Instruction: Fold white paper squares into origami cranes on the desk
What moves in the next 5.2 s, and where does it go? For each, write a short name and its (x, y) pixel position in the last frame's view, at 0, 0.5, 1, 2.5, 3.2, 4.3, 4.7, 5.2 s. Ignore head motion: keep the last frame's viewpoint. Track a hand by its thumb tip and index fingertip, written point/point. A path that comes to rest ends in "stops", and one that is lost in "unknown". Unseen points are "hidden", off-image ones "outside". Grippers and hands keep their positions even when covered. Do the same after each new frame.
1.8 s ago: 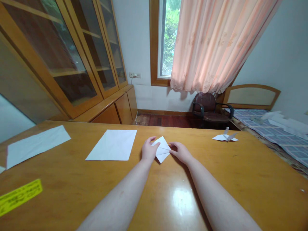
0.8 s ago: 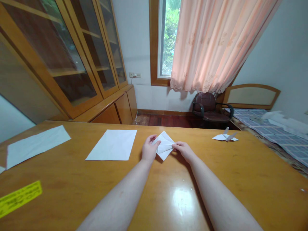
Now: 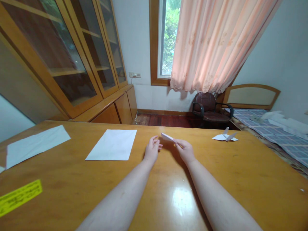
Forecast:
partly folded white origami paper: (167, 138) (164, 145) stops
left hand: (159, 140)/(157, 137) (160, 145)/(157, 138) (167, 153)/(168, 146) (167, 152)/(168, 149) (161, 150)/(162, 143) (171, 160)/(172, 149) (171, 159)/(170, 148) (171, 159)/(169, 147)
right hand: (174, 143)/(172, 141) (168, 154)/(165, 153) (168, 153)/(164, 152) (169, 150)/(169, 146) (171, 149)/(170, 149) (172, 148)/(172, 143) (175, 148)/(173, 142) (177, 146)/(173, 140)

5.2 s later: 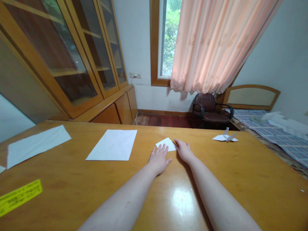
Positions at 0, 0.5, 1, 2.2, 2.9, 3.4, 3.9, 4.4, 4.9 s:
left hand: (172, 159)/(169, 147) (168, 155)/(168, 146) (165, 153)/(169, 154) (162, 153)/(165, 146) (169, 153)/(169, 149) (165, 151)/(168, 146) (165, 152)/(168, 152) (167, 155)/(169, 151) (168, 155)/(165, 145)
right hand: (177, 147)/(173, 141) (179, 147)/(174, 142) (174, 146)/(173, 141) (174, 149)/(170, 146) (169, 150)/(169, 149) (171, 148)/(172, 153) (172, 150)/(173, 149) (171, 150)/(169, 148) (170, 151)/(167, 145)

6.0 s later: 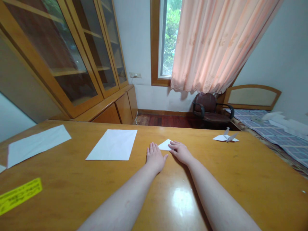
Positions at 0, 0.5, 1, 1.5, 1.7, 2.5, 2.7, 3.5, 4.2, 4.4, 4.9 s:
partly folded white origami paper: (166, 146) (165, 145) (165, 146) (165, 146) (166, 146) (169, 150) (169, 151) (169, 153) (169, 158) stops
left hand: (166, 154)/(155, 144) (173, 161)/(170, 148) (169, 157)/(158, 145) (165, 152)/(155, 143) (166, 152)/(164, 144) (170, 155)/(169, 157) (167, 154)/(169, 152) (164, 152)/(165, 146) (164, 151)/(165, 151) stops
right hand: (170, 151)/(167, 145) (170, 151)/(167, 145) (170, 150)/(167, 145) (170, 150)/(167, 145) (170, 150)/(167, 145) (173, 148)/(172, 144) (172, 150)/(171, 144) (171, 151)/(170, 144) (170, 151)/(171, 151) stops

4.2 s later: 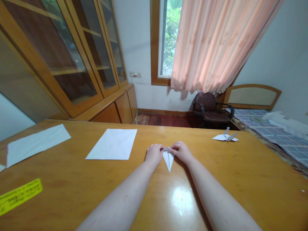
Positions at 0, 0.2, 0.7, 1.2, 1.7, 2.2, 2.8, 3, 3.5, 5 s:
left hand: (164, 150)/(165, 151) (163, 150)/(164, 150) (162, 151)/(164, 151) (163, 151)/(166, 148) (164, 151)/(167, 152) (165, 152)/(166, 153) (169, 155)/(168, 147) (168, 155)/(167, 146) (167, 155)/(161, 145) (166, 154)/(168, 145)

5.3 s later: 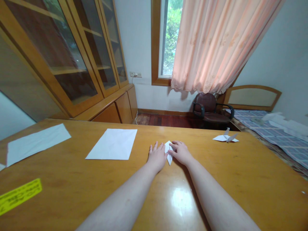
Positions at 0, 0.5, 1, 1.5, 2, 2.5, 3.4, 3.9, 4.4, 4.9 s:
left hand: (167, 153)/(166, 145) (169, 155)/(169, 145) (172, 157)/(168, 143) (167, 151)/(166, 153) (169, 157)/(170, 147) (169, 155)/(167, 145) (173, 160)/(168, 145) (172, 157)/(173, 157) (170, 156)/(172, 159) (169, 156)/(170, 158)
right hand: (169, 151)/(169, 145) (168, 152)/(168, 144) (168, 152)/(168, 144) (169, 150)/(169, 145) (171, 150)/(169, 144) (176, 146)/(174, 146) (170, 150)/(167, 145) stops

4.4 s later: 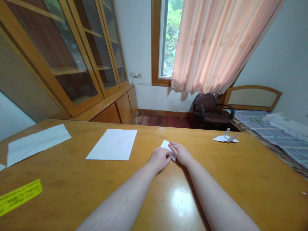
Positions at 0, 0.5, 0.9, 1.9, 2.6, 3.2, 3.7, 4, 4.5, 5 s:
partly folded white origami paper: (168, 150) (168, 150) (168, 150) (169, 153) stops
left hand: (170, 157)/(172, 159) (169, 156)/(170, 158) (170, 156)/(170, 157) (169, 151)/(167, 145) (162, 151)/(164, 149) (162, 150)/(162, 150) (166, 151)/(166, 153) (167, 151)/(165, 153) (165, 150)/(164, 151) (165, 150)/(165, 150)
right hand: (170, 148)/(167, 146) (170, 148)/(167, 146) (170, 147)/(168, 146) (173, 152)/(167, 150) (172, 149)/(170, 151) (173, 147)/(175, 151) (174, 148)/(176, 150) (174, 147)/(176, 149) (171, 147)/(173, 151) (171, 148)/(171, 152)

